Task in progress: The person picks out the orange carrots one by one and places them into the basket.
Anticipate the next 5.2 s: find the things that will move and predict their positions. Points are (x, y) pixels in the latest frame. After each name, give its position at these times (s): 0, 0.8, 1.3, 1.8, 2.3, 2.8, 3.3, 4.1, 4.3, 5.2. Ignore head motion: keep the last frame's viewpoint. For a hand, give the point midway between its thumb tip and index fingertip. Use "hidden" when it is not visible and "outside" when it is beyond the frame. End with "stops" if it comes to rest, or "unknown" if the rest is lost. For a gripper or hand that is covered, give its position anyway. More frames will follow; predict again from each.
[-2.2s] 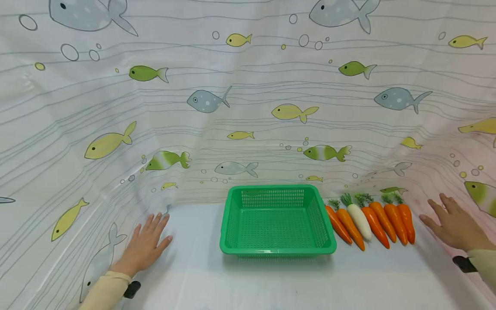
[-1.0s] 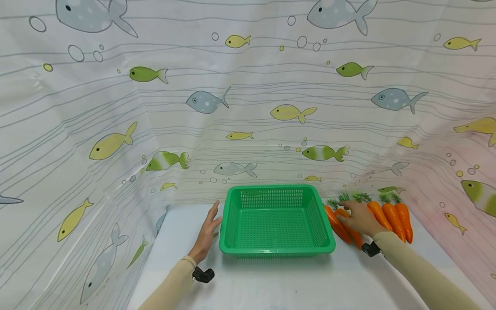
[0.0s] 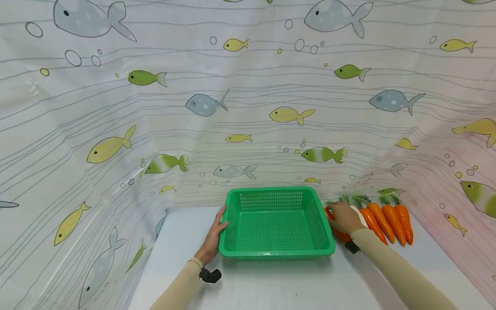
orange carrot: (334, 224) (332, 220) (331, 218) (336, 211) (335, 195) (319, 193) (294, 204) (265, 224) (262, 226) (254, 229)
right hand: (322, 216) (317, 217) (321, 208) (330, 198) (332, 182) (316, 181) (290, 192) (260, 212) (257, 215) (249, 220)

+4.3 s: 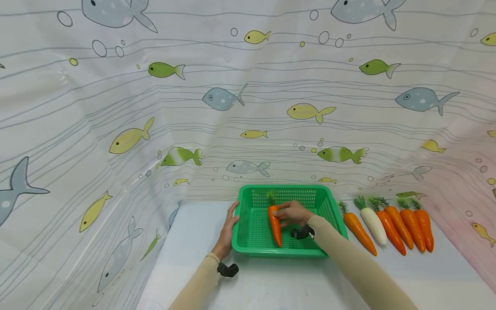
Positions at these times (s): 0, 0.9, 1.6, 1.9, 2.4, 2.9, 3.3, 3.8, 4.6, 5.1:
orange carrot: (274, 224) (266, 227) (263, 229) stops
right hand: (270, 213) (261, 217) (258, 218) (258, 218) (256, 219) (256, 220) (256, 220) (256, 220) (263, 215) (281, 196)

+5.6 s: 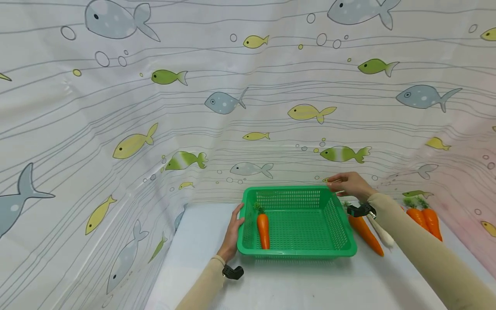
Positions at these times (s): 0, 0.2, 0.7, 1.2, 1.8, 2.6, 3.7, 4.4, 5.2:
orange carrot: (366, 234) (366, 234) (366, 234) (367, 233) (367, 232) (366, 234) (362, 204) (345, 201) (320, 206)
right hand: (324, 184) (343, 191) (354, 218) (354, 227) (360, 220) (353, 221) (361, 191) (342, 188) (317, 192)

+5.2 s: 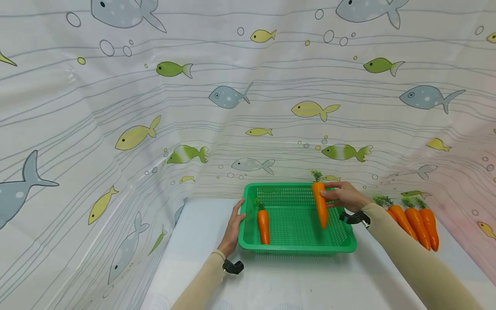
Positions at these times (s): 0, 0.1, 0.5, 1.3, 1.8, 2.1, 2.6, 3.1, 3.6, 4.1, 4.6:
orange carrot: (320, 203) (317, 204) (306, 209) (287, 219) (280, 223) (279, 224) (275, 225) (272, 226) stops
right hand: (318, 190) (316, 190) (304, 195) (283, 206) (277, 211) (276, 214) (272, 217) stops

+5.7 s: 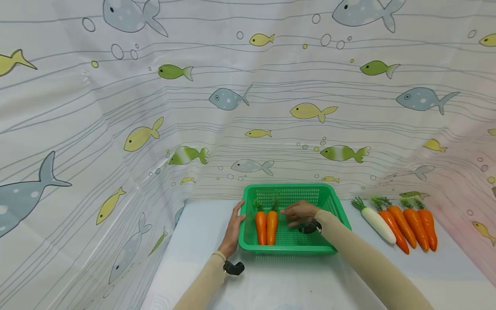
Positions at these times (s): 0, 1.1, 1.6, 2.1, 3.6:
right hand: (278, 213) (347, 194) (383, 208) (388, 217) (384, 216)

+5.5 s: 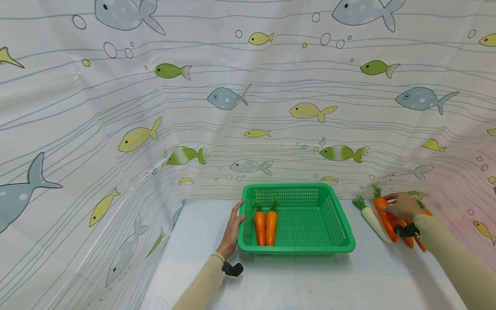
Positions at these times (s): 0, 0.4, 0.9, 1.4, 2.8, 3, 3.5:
orange carrot: (385, 218) (373, 211) (356, 202) (337, 205) (299, 223) (296, 225) (292, 227)
right hand: (382, 206) (372, 198) (354, 189) (334, 192) (295, 211) (293, 214) (288, 217)

